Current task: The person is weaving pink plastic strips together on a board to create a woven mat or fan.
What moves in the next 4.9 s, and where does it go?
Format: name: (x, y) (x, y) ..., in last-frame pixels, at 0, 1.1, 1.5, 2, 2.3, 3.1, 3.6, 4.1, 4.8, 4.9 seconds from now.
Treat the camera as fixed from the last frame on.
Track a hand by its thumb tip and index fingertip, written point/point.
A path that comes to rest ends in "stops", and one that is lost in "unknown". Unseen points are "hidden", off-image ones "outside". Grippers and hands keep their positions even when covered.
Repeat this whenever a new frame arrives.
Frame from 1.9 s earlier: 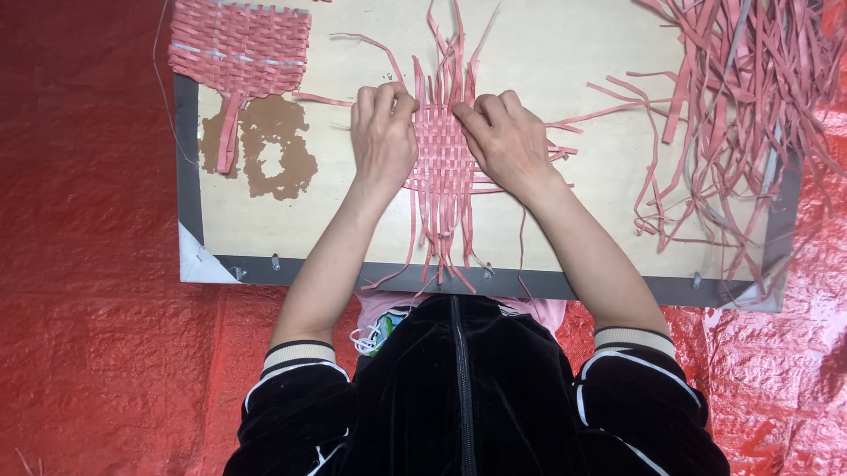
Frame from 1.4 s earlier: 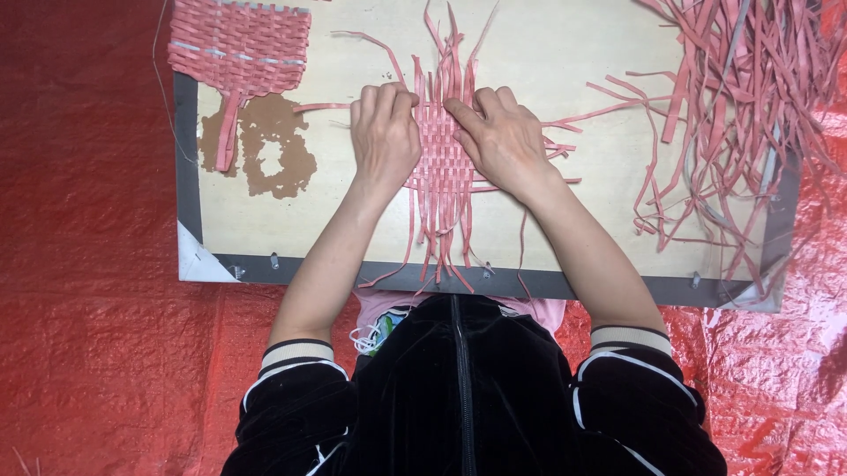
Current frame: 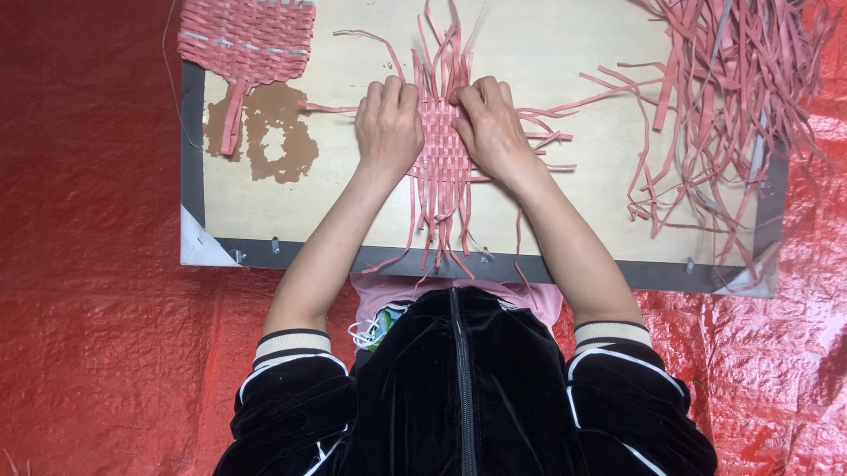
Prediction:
unfinished pink strip weaving: (441, 140) (441, 117) (437, 109) (441, 93) (439, 85) (440, 98) (439, 103) (442, 145) (445, 173) (446, 175)
left hand: (404, 100)/(411, 96) (409, 86)/(421, 72) (408, 77)/(421, 64) (406, 71)/(422, 46) (403, 67)/(420, 41) (411, 83)/(420, 56) (410, 87)/(418, 62) (417, 131)/(423, 103) (419, 148)/(427, 130) (418, 149)/(429, 131)
right hand: (459, 118)/(454, 99) (461, 92)/(457, 76) (460, 84)/(456, 68) (459, 66)/(458, 54) (459, 63)/(457, 44) (459, 77)/(455, 56) (457, 82)/(454, 63) (462, 123)/(458, 105) (454, 157)/(448, 126) (455, 156)/(449, 126)

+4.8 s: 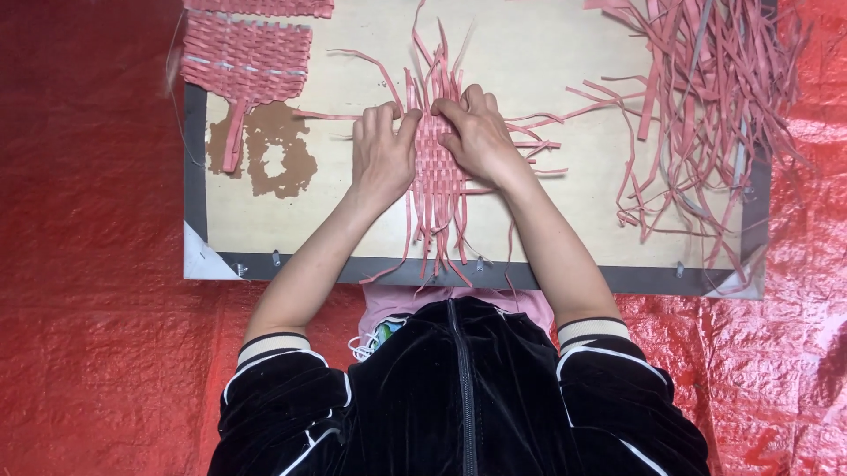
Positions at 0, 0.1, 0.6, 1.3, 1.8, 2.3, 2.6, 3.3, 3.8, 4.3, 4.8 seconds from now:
left hand: (410, 131)/(418, 115) (410, 133)/(419, 116) (406, 137)/(418, 124) (417, 134)/(432, 119) (418, 136)/(432, 124) (421, 136)/(433, 124) (421, 136)/(433, 123) (420, 136)/(433, 124) (422, 139)/(434, 127) (418, 136)/(429, 120) (416, 137)/(421, 126)
right hand: (443, 141)/(437, 113) (444, 141)/(438, 113) (452, 165)/(439, 121) (452, 168)/(463, 113) (456, 168)/(465, 123) (455, 168)/(461, 115) (456, 168)/(464, 119) (454, 168)/(461, 115) (459, 171)/(470, 130) (453, 180)/(454, 127) (450, 178)/(452, 123)

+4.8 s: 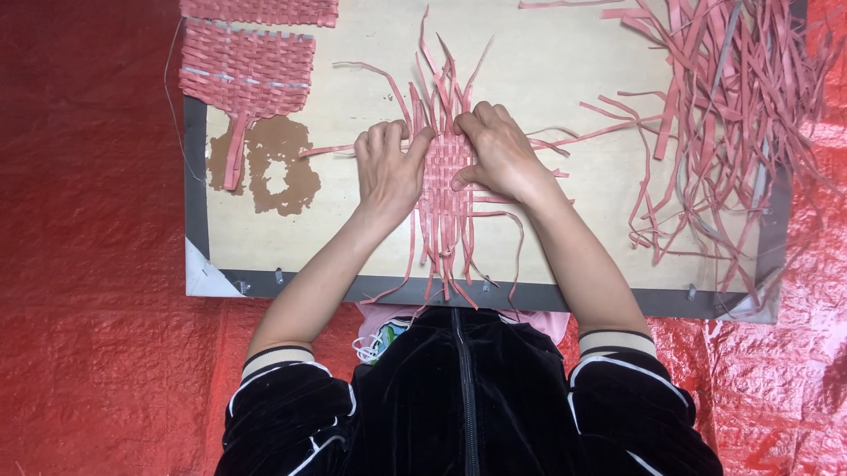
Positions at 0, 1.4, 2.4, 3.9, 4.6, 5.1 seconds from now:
left hand: (423, 145)/(428, 134) (422, 141)/(426, 134) (405, 148)/(416, 139) (440, 155)/(445, 136) stops
right hand: (458, 188)/(460, 131) (457, 187)/(446, 128) (454, 189)/(462, 136) (457, 168)/(462, 112) (461, 155)/(469, 113) (459, 153)/(466, 118)

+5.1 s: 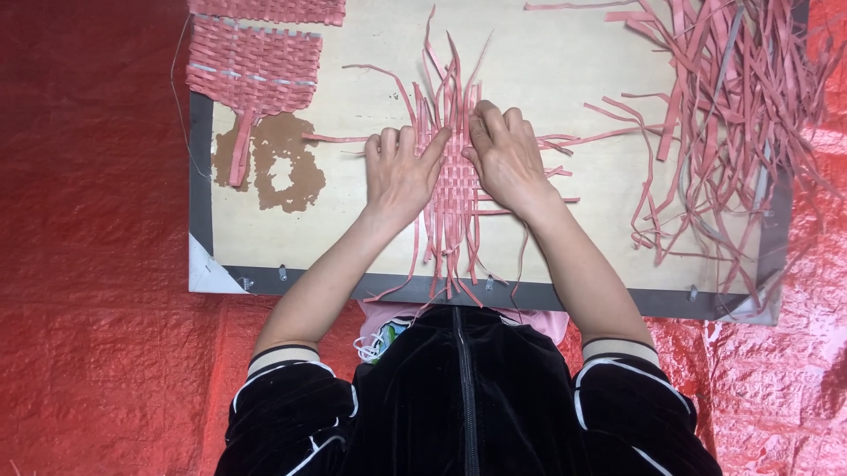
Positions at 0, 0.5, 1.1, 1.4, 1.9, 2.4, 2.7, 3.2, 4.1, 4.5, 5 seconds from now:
left hand: (442, 154)/(446, 130) (442, 152)/(441, 127) (439, 149)/(431, 129) (437, 149)/(422, 129) (437, 150)/(427, 130) (432, 147)/(422, 129) (417, 142)/(420, 125) (406, 146)/(417, 121) (413, 146)/(419, 116) (416, 137)/(428, 104) (418, 129)/(417, 109)
right hand: (462, 151)/(470, 115) (457, 150)/(462, 131) (461, 150)/(463, 130) (456, 149)/(462, 130) (463, 148)/(446, 132) stops

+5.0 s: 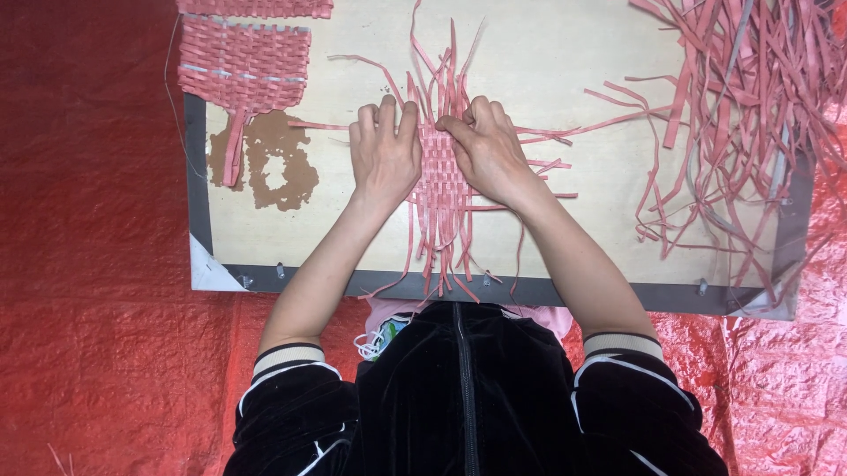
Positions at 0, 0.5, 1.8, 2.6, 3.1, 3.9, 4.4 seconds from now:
left hand: (414, 123)/(412, 103) (419, 129)/(420, 110) (401, 137)/(411, 121) (403, 212)/(403, 150) (414, 211)/(411, 156) stops
right hand: (456, 144)/(444, 126) (456, 146)/(442, 128) (459, 148)/(451, 123) (472, 222)/(459, 144) (460, 219)/(458, 146) (465, 217)/(461, 148) (465, 208)/(468, 147)

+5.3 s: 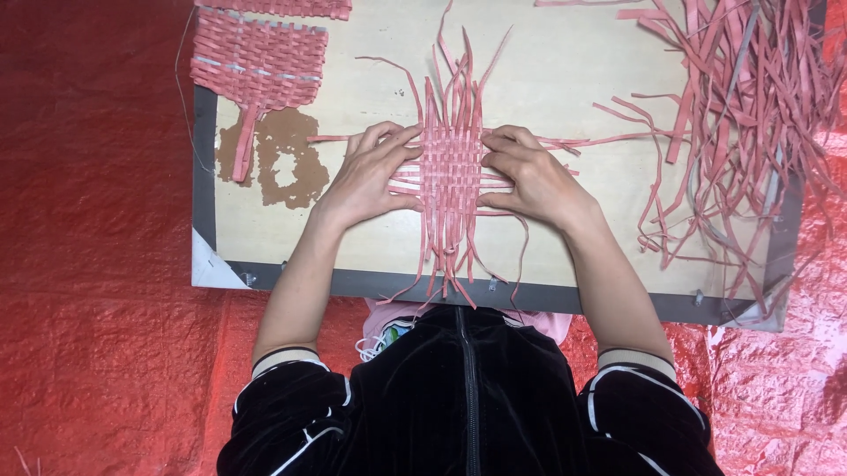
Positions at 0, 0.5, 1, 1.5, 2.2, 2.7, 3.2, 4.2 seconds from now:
left hand: (424, 210)/(419, 153) (422, 209)/(416, 149) (425, 210)/(418, 153) (424, 211)/(418, 145) (423, 215)/(418, 149) (424, 209)/(434, 126) (425, 207)/(434, 125) (425, 210)/(434, 131)
right hand: (481, 201)/(484, 165) (482, 202)/(491, 155) (479, 203)/(486, 157) (475, 180)/(485, 139) (470, 181)/(484, 147) (471, 178)/(469, 124) (468, 179)/(470, 128) (468, 182)/(468, 137)

